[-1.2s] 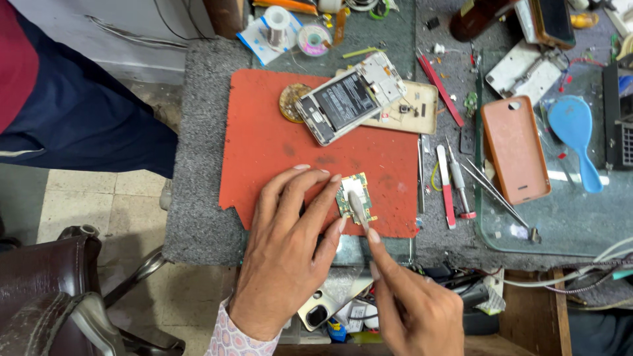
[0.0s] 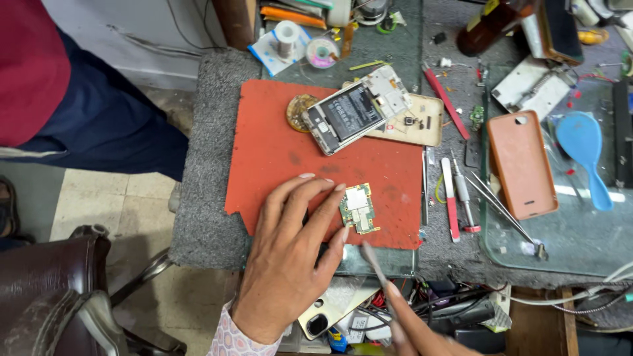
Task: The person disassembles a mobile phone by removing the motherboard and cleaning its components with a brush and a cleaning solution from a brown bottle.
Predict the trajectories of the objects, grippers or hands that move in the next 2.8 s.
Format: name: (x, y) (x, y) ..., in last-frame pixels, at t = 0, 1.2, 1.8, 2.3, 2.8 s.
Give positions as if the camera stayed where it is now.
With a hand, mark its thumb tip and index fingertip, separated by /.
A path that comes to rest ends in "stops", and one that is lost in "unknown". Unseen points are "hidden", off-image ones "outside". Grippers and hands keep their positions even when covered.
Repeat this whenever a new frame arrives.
gray cleaning toothbrush: (381, 277) (368, 240) (364, 229) (365, 241) (358, 241)
left hand: (344, 235)/(339, 189) (347, 235)/(341, 186) (346, 238)/(333, 171) (348, 239)/(340, 174) (347, 243)/(339, 173)
right hand: (404, 310)/(402, 269) (394, 287)/(385, 250) (380, 275)/(379, 236) (382, 289)/(381, 246) (374, 286)/(370, 247)

